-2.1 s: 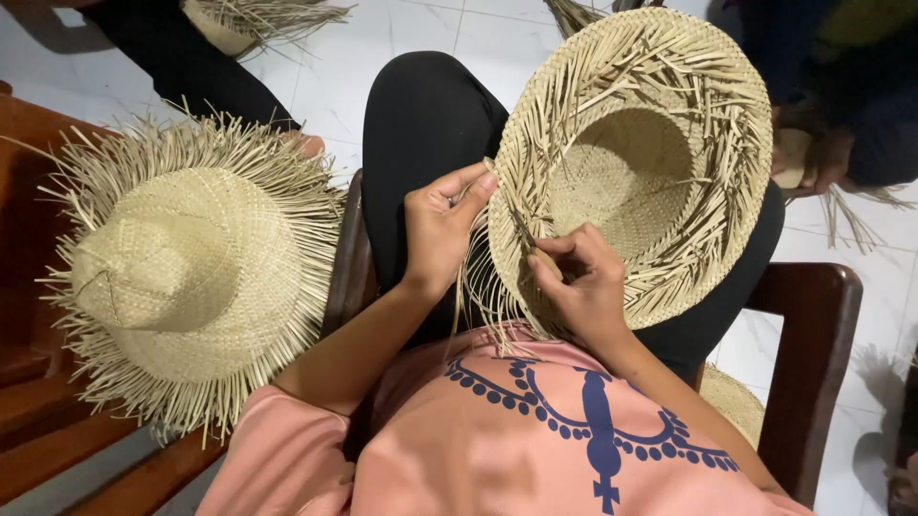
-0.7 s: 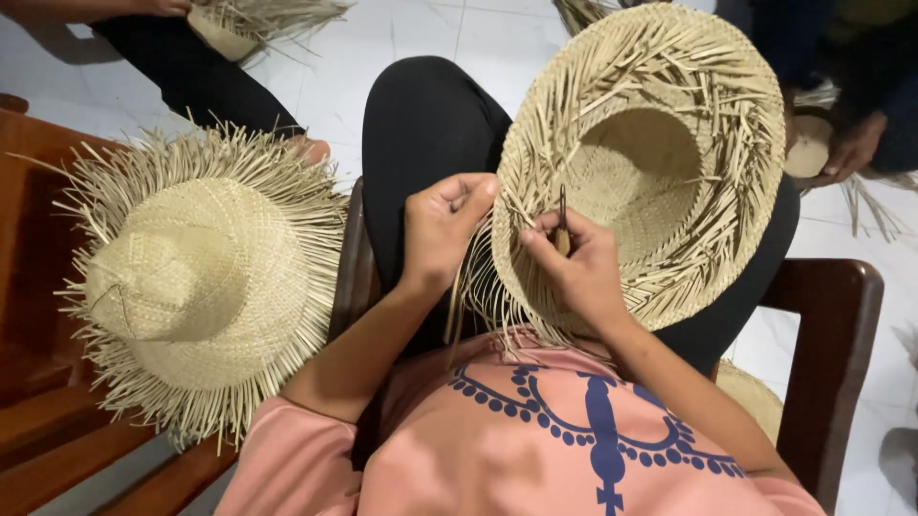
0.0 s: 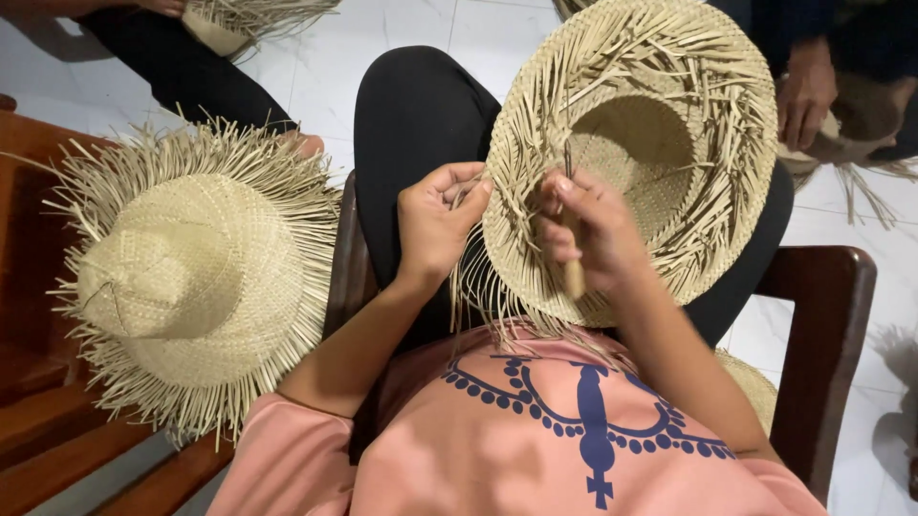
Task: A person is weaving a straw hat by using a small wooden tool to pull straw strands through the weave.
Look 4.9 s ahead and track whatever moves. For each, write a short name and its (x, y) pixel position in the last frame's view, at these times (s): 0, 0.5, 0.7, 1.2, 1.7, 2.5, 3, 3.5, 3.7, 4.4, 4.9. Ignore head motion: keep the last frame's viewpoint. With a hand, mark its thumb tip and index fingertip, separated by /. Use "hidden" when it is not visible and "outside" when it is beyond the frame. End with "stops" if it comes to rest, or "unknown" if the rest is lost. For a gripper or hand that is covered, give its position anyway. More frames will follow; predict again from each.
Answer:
small wooden-handled hook tool: (571, 236) (591, 218) (605, 202) (598, 190) (598, 194) (575, 203) (573, 207) (571, 193) (557, 226) (564, 186) (567, 196)
right hand: (556, 186)/(549, 189) (542, 223)/(546, 215) (557, 190)/(562, 188) (556, 147)/(571, 138) (560, 158)/(568, 135) (555, 160)/(564, 145) (548, 162)/(556, 159) (550, 140)/(561, 146) (551, 146)/(559, 153) (495, 193)/(552, 120) (519, 202)/(575, 136)

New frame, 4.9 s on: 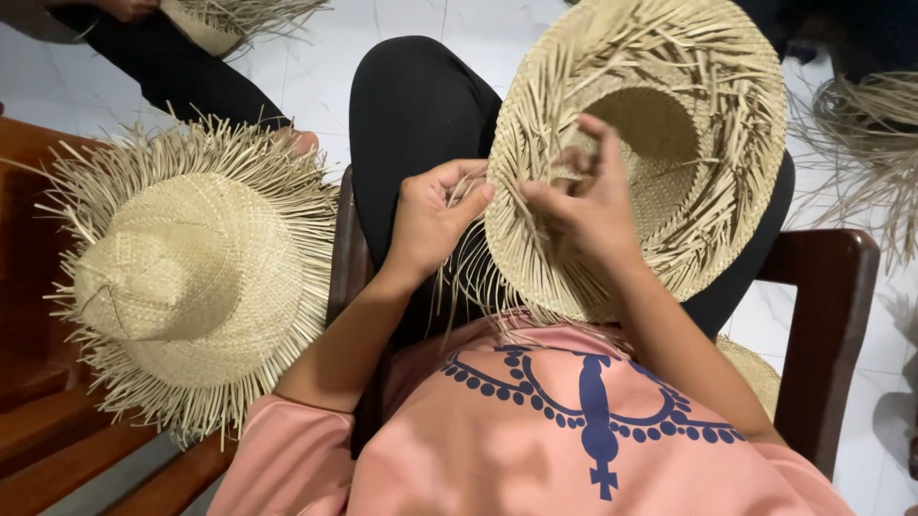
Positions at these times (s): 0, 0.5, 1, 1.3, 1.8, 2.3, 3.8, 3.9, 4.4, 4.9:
small wooden-handled hook tool: (571, 183) (539, 238) (525, 219) (522, 215) (516, 214) (517, 211) (526, 204) (524, 203) (538, 214) (536, 208)
left hand: (493, 187)/(493, 162) (488, 185)/(486, 162) (490, 187)/(488, 164) (491, 188)/(488, 165) (490, 182)/(489, 165) (487, 182)/(486, 166) (485, 189)/(490, 180) (487, 190)/(491, 181) (456, 164)/(492, 173) (485, 212)/(479, 194)
right hand: (521, 191)/(579, 122) (515, 245)/(514, 220) (520, 232)/(516, 206) (521, 229)/(514, 203) (518, 225)/(514, 198) (513, 221)/(518, 200) (531, 228)/(531, 200) (529, 223)/(526, 205) (520, 220)/(530, 192) (520, 219)/(532, 186)

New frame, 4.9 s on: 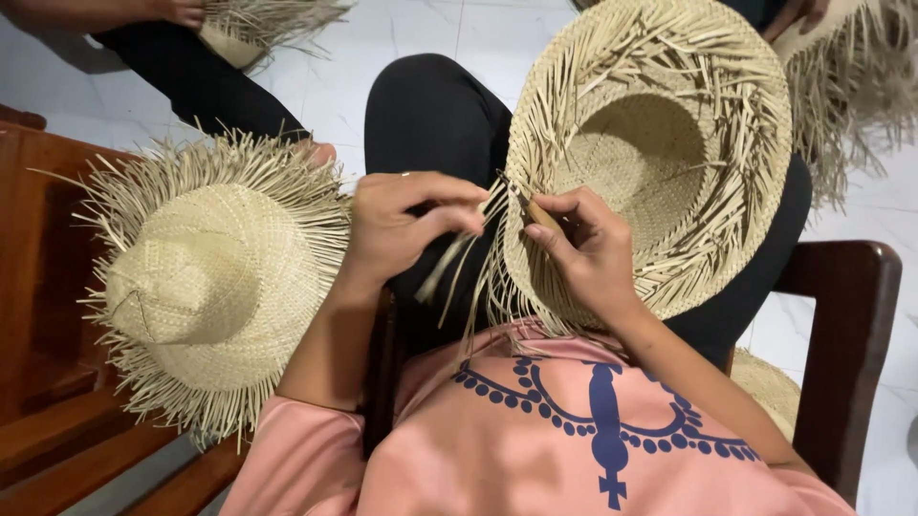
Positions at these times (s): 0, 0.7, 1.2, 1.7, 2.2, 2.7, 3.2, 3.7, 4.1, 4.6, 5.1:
small wooden-handled hook tool: (541, 216) (542, 221) (540, 221) (541, 222) (536, 226) (533, 221) (538, 220) (534, 227) (549, 244) (577, 277) (582, 275)
left hand: (489, 219)/(484, 203) (485, 181)/(497, 182) (489, 177)/(500, 170) (487, 187)/(494, 176) (487, 173)/(490, 175) (498, 213)/(499, 215) (497, 200)/(485, 200) (498, 194)/(495, 185) (499, 191)/(498, 181) (496, 191)/(495, 177) (494, 197)/(490, 181)
right hand: (526, 227)/(537, 195) (529, 230)/(537, 202) (526, 231)/(534, 203) (525, 229)/(534, 203) (522, 232)/(528, 209) (520, 228)/(530, 204) (524, 227)/(534, 203) (524, 235)/(533, 212) (539, 254)/(546, 233) (573, 286)/(577, 265) (573, 284)/(579, 258)

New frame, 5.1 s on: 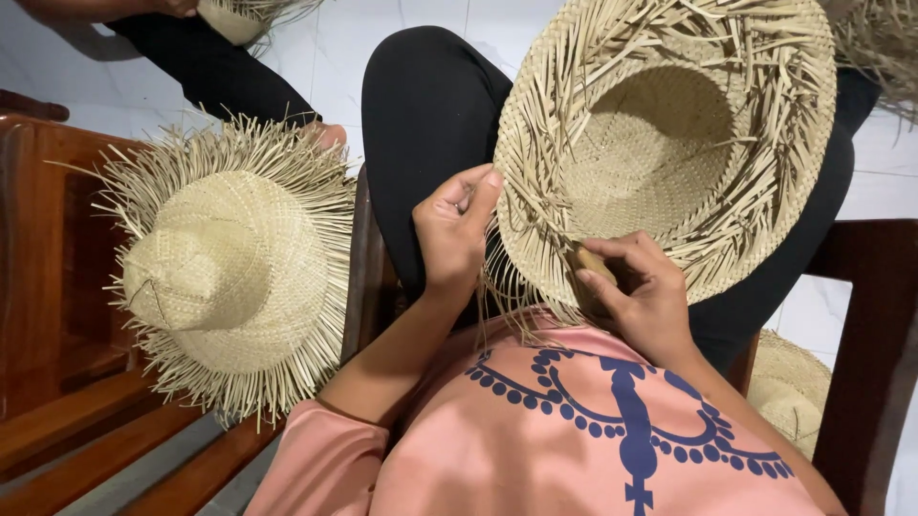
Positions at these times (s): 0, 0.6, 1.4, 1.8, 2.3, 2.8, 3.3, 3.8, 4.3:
small wooden-handled hook tool: (591, 262) (608, 193) (638, 113) (640, 119) (621, 120) (613, 101) (572, 192) (570, 195) (551, 234)
left hand: (495, 181)/(492, 164) (490, 188)/(495, 173) (494, 187)/(501, 180) (492, 185)/(501, 178) (492, 184)/(498, 174) (497, 188)/(500, 173) (495, 194)/(492, 179) stops
right hand: (582, 272)/(588, 244) (590, 190)/(594, 166) (576, 113)/(599, 85) (580, 121)/(593, 104) (565, 119)/(575, 115) (566, 103)/(578, 108) (521, 185)/(537, 195) (527, 195)/(536, 196) (549, 245)/(545, 190)

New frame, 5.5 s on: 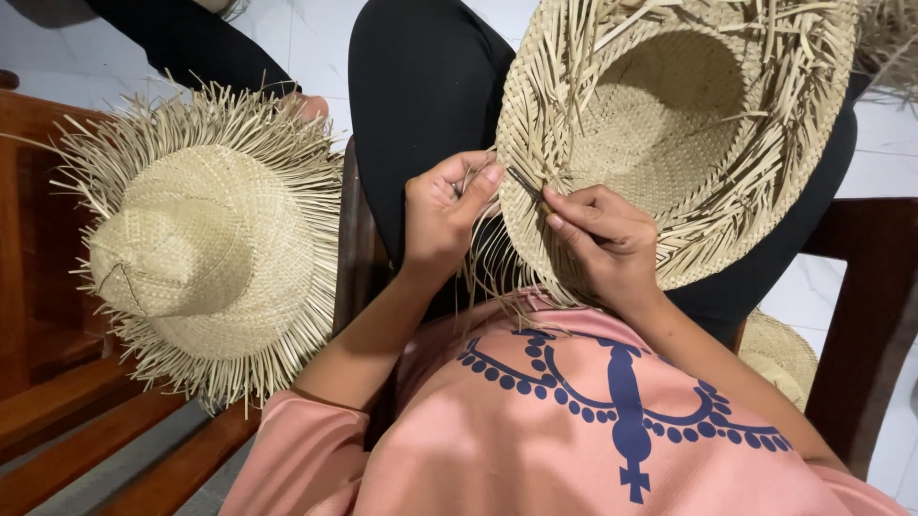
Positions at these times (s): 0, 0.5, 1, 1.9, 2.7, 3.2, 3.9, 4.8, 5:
small wooden-handled hook tool: (542, 201) (538, 194) (538, 203) (544, 197) (536, 182) (541, 172) (541, 178) (544, 192) (546, 193)
left hand: (495, 169)/(497, 158) (491, 168)/(497, 162) (494, 167)/(500, 160) (494, 173)/(500, 171) (486, 150)/(514, 164) (486, 184)/(484, 205) (487, 146)/(494, 149) (467, 141)/(450, 142) (485, 179)/(482, 176)
right hand: (546, 216)/(545, 191) (544, 210)/(542, 194) (541, 210)/(539, 181) (545, 200)/(546, 178) (532, 185)/(537, 161) (541, 175)/(542, 157) (543, 181)/(544, 163) (526, 189)/(534, 168) (526, 187)/(535, 169)

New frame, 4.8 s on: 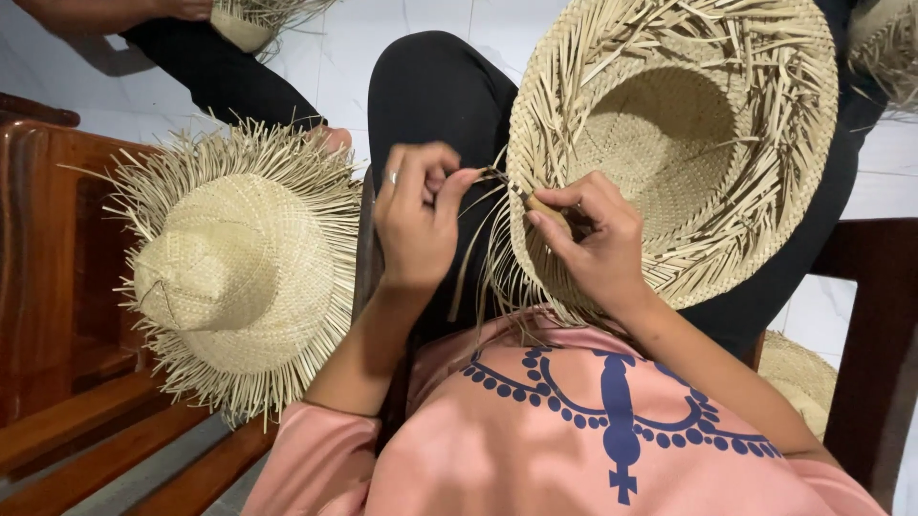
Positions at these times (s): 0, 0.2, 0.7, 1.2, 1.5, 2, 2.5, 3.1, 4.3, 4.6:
small wooden-handled hook tool: (545, 214) (547, 214) (542, 220) (579, 266) (601, 290) (612, 291) (615, 284) (617, 288) (623, 149) (623, 143)
left hand: (472, 168)/(457, 169) (490, 201)/(487, 199) (515, 196)/(515, 189) (499, 184)/(504, 177) (498, 185)/(503, 176) (498, 181)/(501, 168) (505, 190)/(502, 173) (505, 199)/(502, 182) (504, 193)/(513, 196) (504, 195)/(513, 195)
right hand: (529, 210)/(536, 191) (529, 209)/(536, 192) (537, 230)/(535, 215) (587, 266)/(574, 246) (605, 283)/(592, 263) (616, 285)/(603, 266) (613, 290)/(609, 267) (631, 228)/(623, 218) (580, 139)/(599, 138) (576, 136)/(593, 127)

